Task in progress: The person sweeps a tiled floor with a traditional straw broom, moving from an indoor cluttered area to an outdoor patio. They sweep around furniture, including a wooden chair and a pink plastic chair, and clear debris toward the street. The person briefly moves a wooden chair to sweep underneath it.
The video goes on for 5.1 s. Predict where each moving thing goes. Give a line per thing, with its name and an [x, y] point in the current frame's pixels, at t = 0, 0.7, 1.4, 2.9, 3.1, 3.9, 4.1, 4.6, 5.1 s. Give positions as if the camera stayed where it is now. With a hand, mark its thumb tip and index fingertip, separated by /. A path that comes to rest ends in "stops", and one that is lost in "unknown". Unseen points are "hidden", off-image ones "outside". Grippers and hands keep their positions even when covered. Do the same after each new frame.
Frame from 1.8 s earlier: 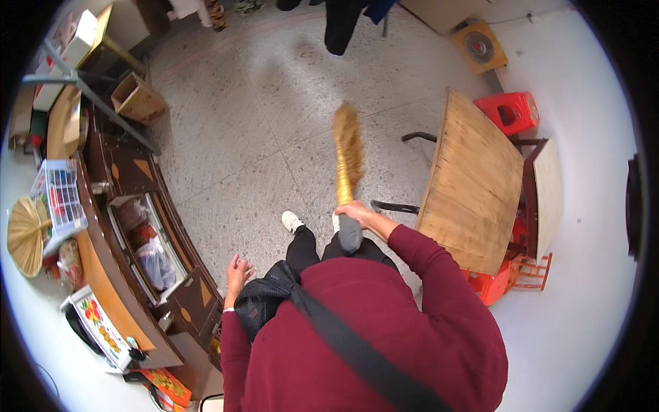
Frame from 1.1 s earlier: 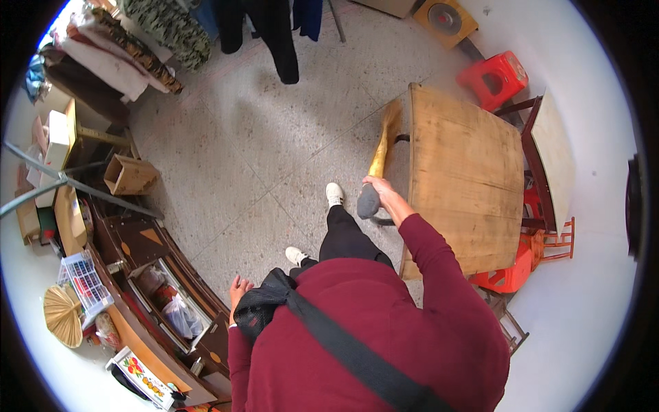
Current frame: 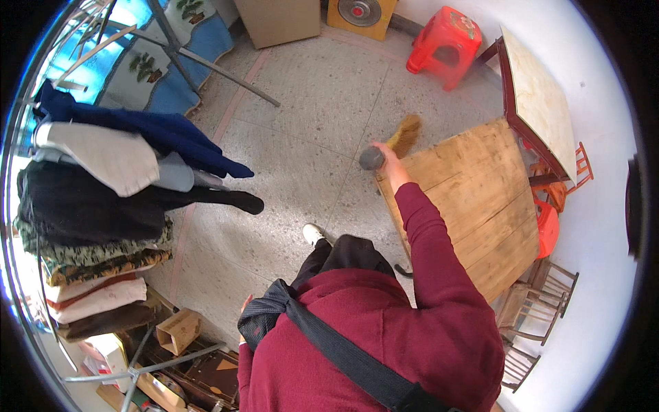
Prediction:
straw broom with yellow handle: [393, 141] [424, 100] [325, 60] [243, 101] [247, 127] [287, 149] [280, 202] [237, 293] [187, 212]
left hand: [258, 305]/[251, 297] [238, 257]/[232, 250] [262, 225]/[248, 223] [305, 272]/[295, 275] [323, 284]/[314, 286] [332, 302]/[323, 303] [340, 307]/[332, 309] [363, 312]/[354, 316] [355, 297]/[350, 302]
right hand: [378, 143]/[373, 144] [405, 108]/[406, 109] [343, 88]/[343, 73] [268, 115]/[263, 108] [277, 141]/[265, 133] [310, 169]/[316, 169] [295, 232]/[298, 229] [262, 281]/[262, 278] [205, 224]/[205, 220]

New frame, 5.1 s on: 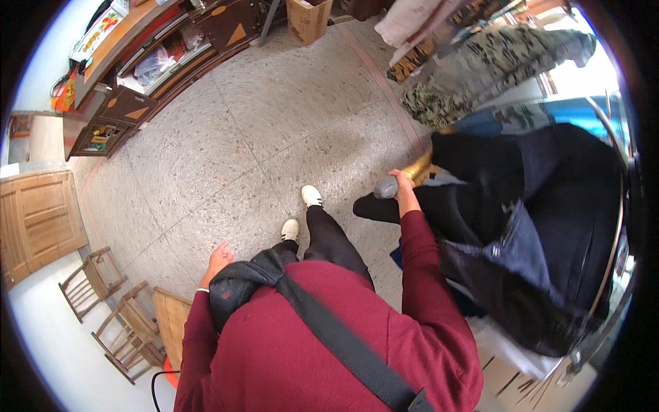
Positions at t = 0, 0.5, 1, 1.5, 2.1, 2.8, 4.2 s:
straw broom with yellow handle: [417, 167] [416, 129] [358, 84] [310, 113] [256, 118] [290, 170] [366, 113]
left hand: [231, 255]/[228, 242] [242, 275]/[237, 265] [247, 265]/[240, 256] [235, 254]/[230, 243] [202, 285]/[197, 276] [198, 267]/[194, 258] [200, 245]/[197, 238]
right hand: [392, 171]/[395, 174] [384, 127]/[387, 120] [357, 123]/[364, 113] [354, 170]/[355, 141] [258, 162]/[267, 149] [307, 228]/[313, 219] [341, 146]/[352, 143]

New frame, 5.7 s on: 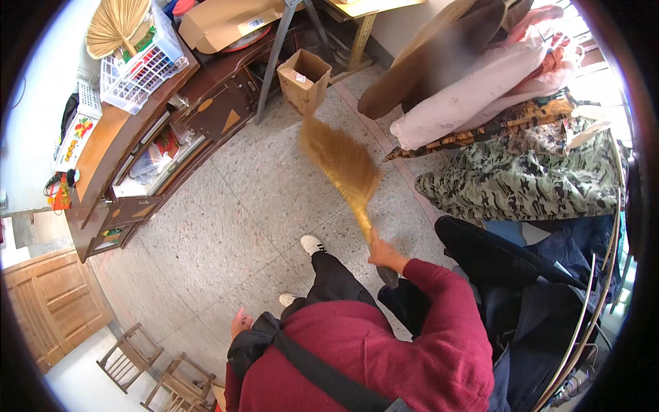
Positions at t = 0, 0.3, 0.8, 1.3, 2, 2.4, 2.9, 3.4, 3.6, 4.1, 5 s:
straw broom with yellow handle: [353, 196] [332, 194] [278, 218] [257, 213] [208, 275] [202, 268] [153, 304] [142, 282] [142, 299] [165, 320] [143, 318]
left hand: [249, 317]/[242, 308] [243, 309]/[236, 300] [260, 336]/[252, 329] [286, 350]/[278, 347] [266, 376]/[260, 372] [247, 373]/[241, 369] [203, 375]/[201, 371] [183, 373]/[181, 369] [180, 377]/[178, 373] [170, 376]/[170, 371] [149, 370]/[148, 365]
right hand: [372, 256]/[377, 225] [376, 259]/[377, 224] [334, 256]/[327, 225] [286, 246]/[288, 238] [255, 293]/[247, 278] [215, 291]/[218, 286] [172, 330]/[173, 315] [169, 308]/[161, 285] [163, 319]/[158, 298] [188, 356]/[190, 339] [145, 338]/[150, 333]

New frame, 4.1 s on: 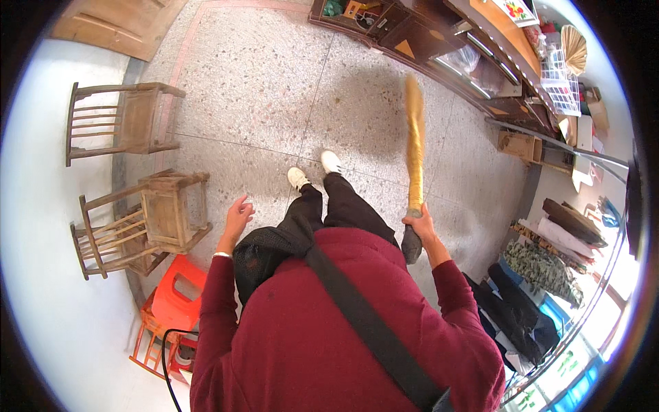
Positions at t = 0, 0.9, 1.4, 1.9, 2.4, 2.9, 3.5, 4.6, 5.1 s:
straw broom with yellow handle: [415, 160] [327, 108] [252, 75] [275, 109] [236, 52] [241, 34] [193, 48] outside outside
left hand: [250, 206]/[246, 196] [208, 168]/[206, 158] [160, 160]/[161, 151] [160, 164]/[162, 155] [145, 136]/[147, 129] [142, 107]/[146, 101] [124, 83]/[130, 78] [127, 66]/[130, 63] [142, 29]/[145, 27]
right hand: [404, 217]/[418, 203] [281, 125]/[291, 128] [241, 118]/[252, 113] [254, 130]/[257, 133] [212, 88]/[234, 82] [217, 65]/[236, 61] [167, 71]/[178, 75] outside outside

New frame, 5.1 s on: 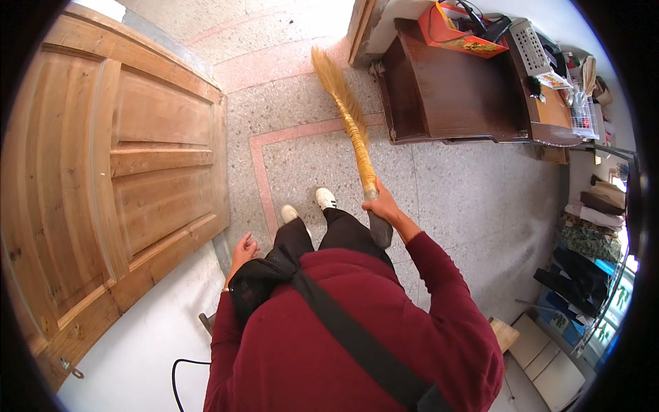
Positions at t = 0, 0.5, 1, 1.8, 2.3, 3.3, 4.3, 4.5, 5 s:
straw broom with yellow handle: [356, 139] [337, 134] [323, 128] [261, 94] [300, 52] [253, 39] outside outside outside
left hand: [255, 243]/[250, 234] [224, 206]/[223, 196] [210, 195]/[211, 186] [200, 199]/[199, 191] [199, 186]/[199, 180] [208, 113]/[206, 110] [195, 72]/[196, 72] [199, 63]/[200, 64] [204, 43]/[204, 45]
right hand: [363, 204]/[376, 181] [335, 191]/[352, 173] [305, 170]/[318, 163] [244, 121]/[247, 122] [287, 90]/[302, 84] [280, 56]/[277, 54] [255, 3]/[258, 4] outside outside

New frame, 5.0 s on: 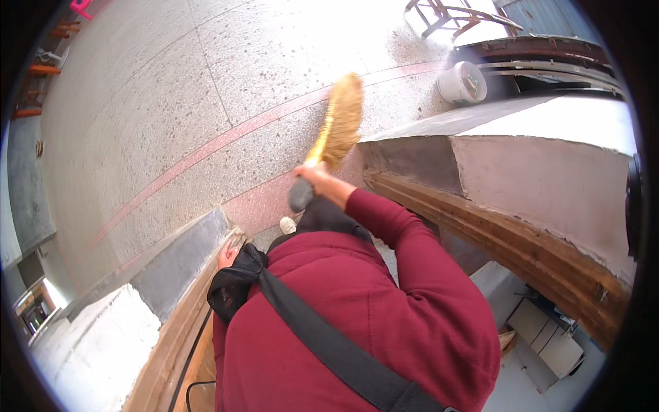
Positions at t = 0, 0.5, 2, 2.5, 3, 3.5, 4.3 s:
straw broom with yellow handle: [325, 136] [341, 91] [245, 30] [270, 39] [147, 44] [137, 75] [111, 88]
left hand: [234, 249]/[230, 241] [226, 208]/[223, 200] [183, 166]/[183, 159] [183, 153]/[181, 149] [170, 165]/[168, 162] [143, 174]/[144, 172] [144, 183]/[146, 182]
right hand: [293, 173]/[309, 167] [328, 142]/[340, 129] [248, 65]/[254, 58] [245, 70]/[260, 68] [159, 54]/[161, 57] [124, 103]/[129, 103] [110, 114]/[114, 112]

